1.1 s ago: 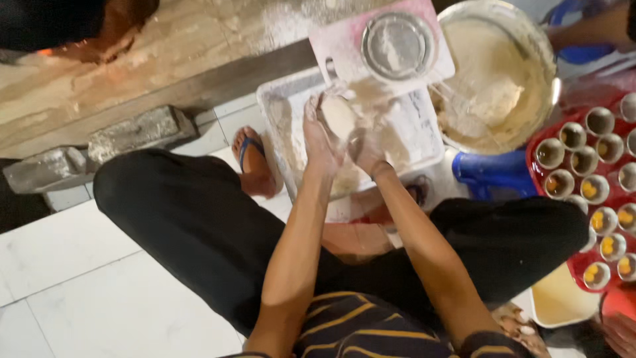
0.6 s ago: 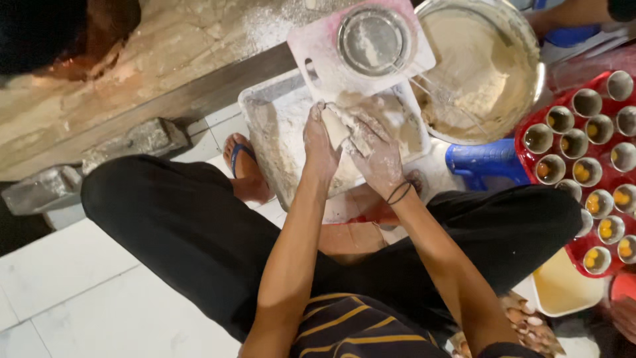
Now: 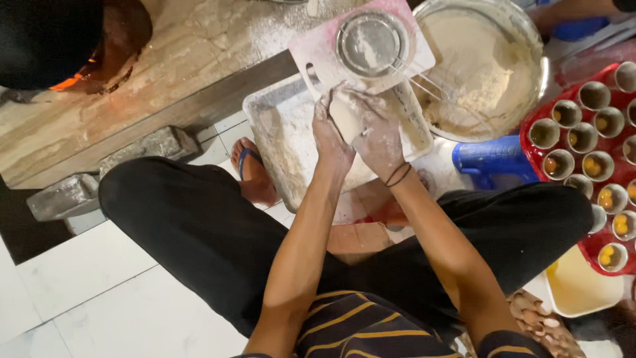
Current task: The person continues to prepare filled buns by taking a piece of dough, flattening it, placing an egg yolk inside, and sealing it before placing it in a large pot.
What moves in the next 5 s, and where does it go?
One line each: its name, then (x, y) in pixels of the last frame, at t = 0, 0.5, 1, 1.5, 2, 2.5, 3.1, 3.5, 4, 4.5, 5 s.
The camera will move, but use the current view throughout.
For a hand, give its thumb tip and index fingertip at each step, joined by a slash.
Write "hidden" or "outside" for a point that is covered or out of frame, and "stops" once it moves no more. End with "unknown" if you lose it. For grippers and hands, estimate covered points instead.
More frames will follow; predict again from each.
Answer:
piece of white dough: (345, 117) (347, 124) (339, 115) (353, 91) (373, 60) (393, 81) (394, 94) (389, 93) (410, 108) (418, 120) (422, 123)
small metal cup: (565, 113) (565, 113) (565, 113) (565, 113) (565, 113) (565, 113) (565, 113) (565, 113) (562, 118) (492, 89) (458, 95)
left hand: (329, 104)/(346, 96) (329, 103)/(346, 94) (321, 106)/(342, 96) (312, 80)/(351, 62) (406, 85)/(346, 59) (362, 63)/(364, 50) (385, 83)/(394, 77) (376, 80)/(384, 79) (400, 94)/(409, 93) (402, 108)/(412, 109) (404, 106)/(415, 103)
right hand: (354, 139)/(346, 105) (343, 125)/(345, 104) (366, 148)/(357, 134) (369, 137)/(358, 115) (375, 120)/(382, 87) (387, 127)/(389, 95) (416, 127)/(410, 96) (522, 108)/(517, 121) (531, 121)/(581, 112) (481, 121)/(502, 65) (457, 135)/(458, 71)

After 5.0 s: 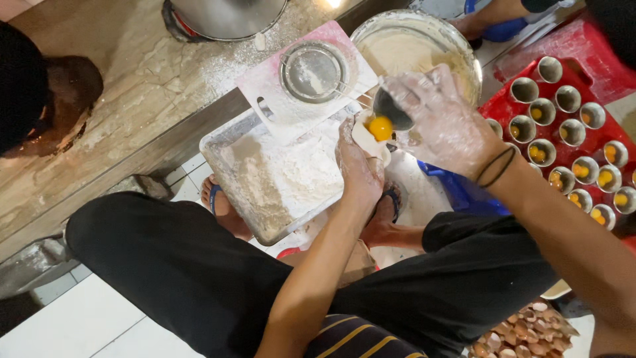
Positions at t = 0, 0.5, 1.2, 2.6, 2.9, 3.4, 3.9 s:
piece of white dough: (371, 137) (389, 128) (315, 140) (288, 144) (281, 150) (270, 148) (273, 150)
small metal cup: (394, 108) (470, 68) (495, 111) stops
left hand: (351, 123)/(361, 119) (372, 116)/(384, 113) (296, 129)/(305, 126) (281, 132)/(287, 131) (268, 138)/(278, 132) (256, 137)/(269, 138) (259, 138)/(265, 136)
right hand: (401, 145)/(388, 88) (453, 95)/(466, 57) (366, 135)/(370, 126) (273, 149)/(274, 137) (268, 147)/(271, 136) (282, 160)/(282, 148) (268, 154)/(269, 145)

